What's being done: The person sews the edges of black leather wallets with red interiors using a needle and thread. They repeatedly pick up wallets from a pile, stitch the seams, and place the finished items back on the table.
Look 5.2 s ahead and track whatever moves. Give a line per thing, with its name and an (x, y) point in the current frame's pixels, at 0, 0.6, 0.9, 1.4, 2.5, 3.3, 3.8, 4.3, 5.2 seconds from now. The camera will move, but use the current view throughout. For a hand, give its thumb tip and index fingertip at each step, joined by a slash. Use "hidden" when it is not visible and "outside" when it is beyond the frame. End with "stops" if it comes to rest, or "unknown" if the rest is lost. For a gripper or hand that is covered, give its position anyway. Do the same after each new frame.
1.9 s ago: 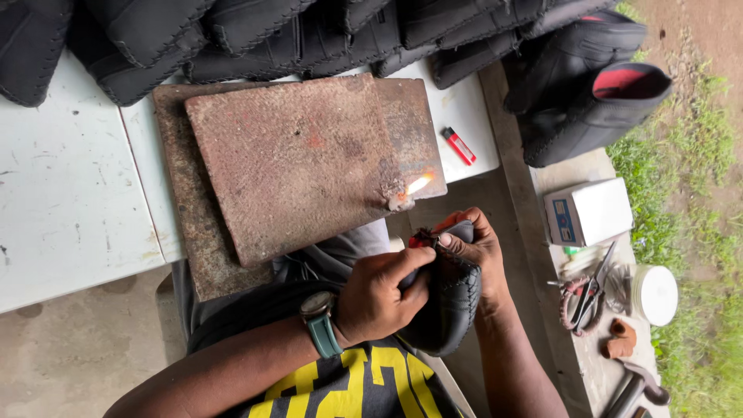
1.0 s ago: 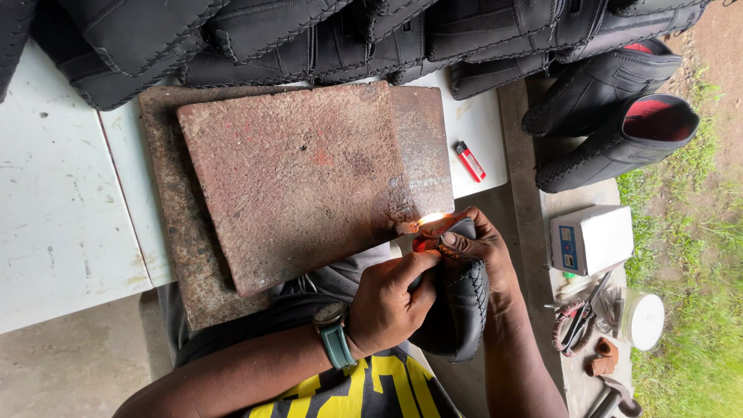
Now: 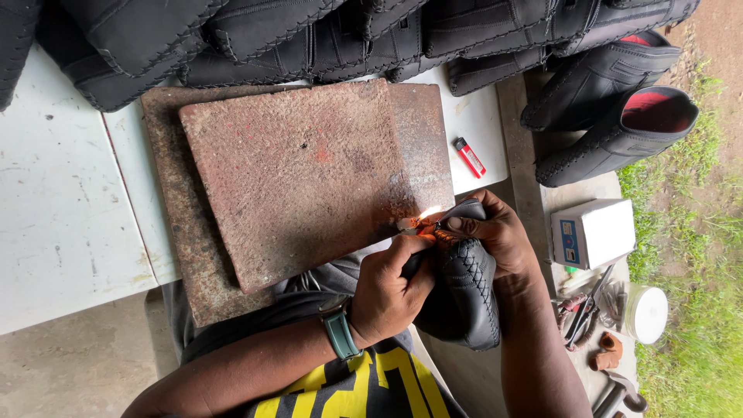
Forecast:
black leather wallet with red lining: (461, 284) (448, 282) (444, 283) (442, 285) (445, 355) outside (400, 404) (381, 384) (429, 359)
large flat-headed metal nail: hidden hidden hidden hidden (548, 332) outside hidden hidden hidden
left hand: (430, 263)/(430, 242) (422, 262)/(419, 246) (421, 260)/(417, 242) (423, 260)/(419, 244) (417, 382)/(440, 373) outside outside (370, 389)/(396, 362) (407, 345)/(432, 327)
right hand: (455, 219)/(466, 208) (464, 231)/(490, 231) (463, 232)/(487, 236) (464, 233)/(488, 236) (693, 355)/(635, 330) outside outside/(422, 393) (400, 396)/(404, 355) (436, 344)/(447, 322)

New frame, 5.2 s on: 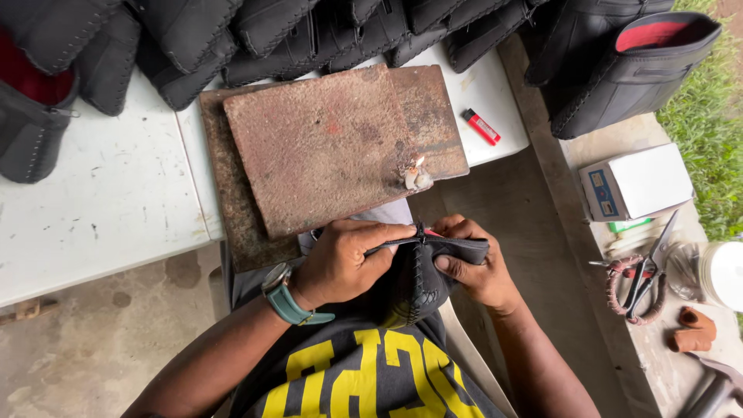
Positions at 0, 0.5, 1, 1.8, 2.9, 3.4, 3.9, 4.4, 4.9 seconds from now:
black leather wallet with red lining: (423, 273) (428, 232) (426, 214) (423, 215) (430, 229) (414, 319) (340, 323) (324, 314) (324, 300)
left hand: (392, 252)/(409, 232) (397, 206)/(395, 198) (397, 186)/(399, 179) (394, 188)/(393, 184) (402, 221)/(400, 215) (337, 363)/(335, 356) (311, 364)/(297, 343) (293, 345)/(295, 310) (285, 321)/(297, 311)
right hand: (435, 267)/(447, 251) (449, 213)/(463, 208) (453, 194)/(465, 187) (448, 193)/(460, 188) (456, 217)/(480, 212) (523, 387)/(533, 350) (387, 311)/(425, 289) (372, 301)/(408, 299) (367, 301)/(384, 292)

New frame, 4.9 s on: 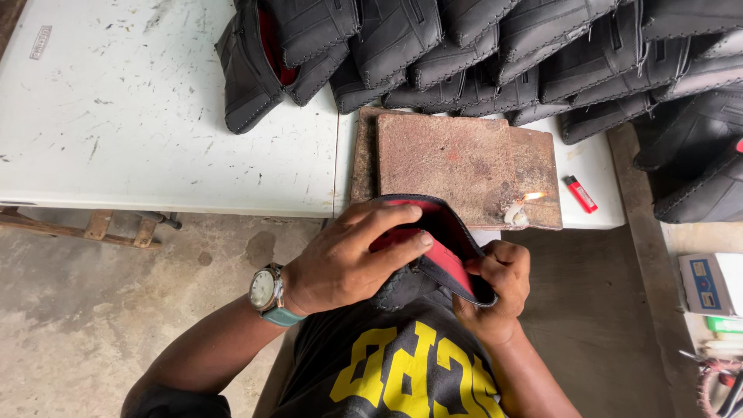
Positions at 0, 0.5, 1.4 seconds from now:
black leather wallet with red lining: (427, 253) (401, 305) (402, 292)
left hand: (399, 256)/(421, 237) (356, 300)/(372, 293) (348, 299)/(356, 281)
right hand: (453, 276)/(473, 265) (424, 238)/(447, 244) (433, 194)/(424, 214)

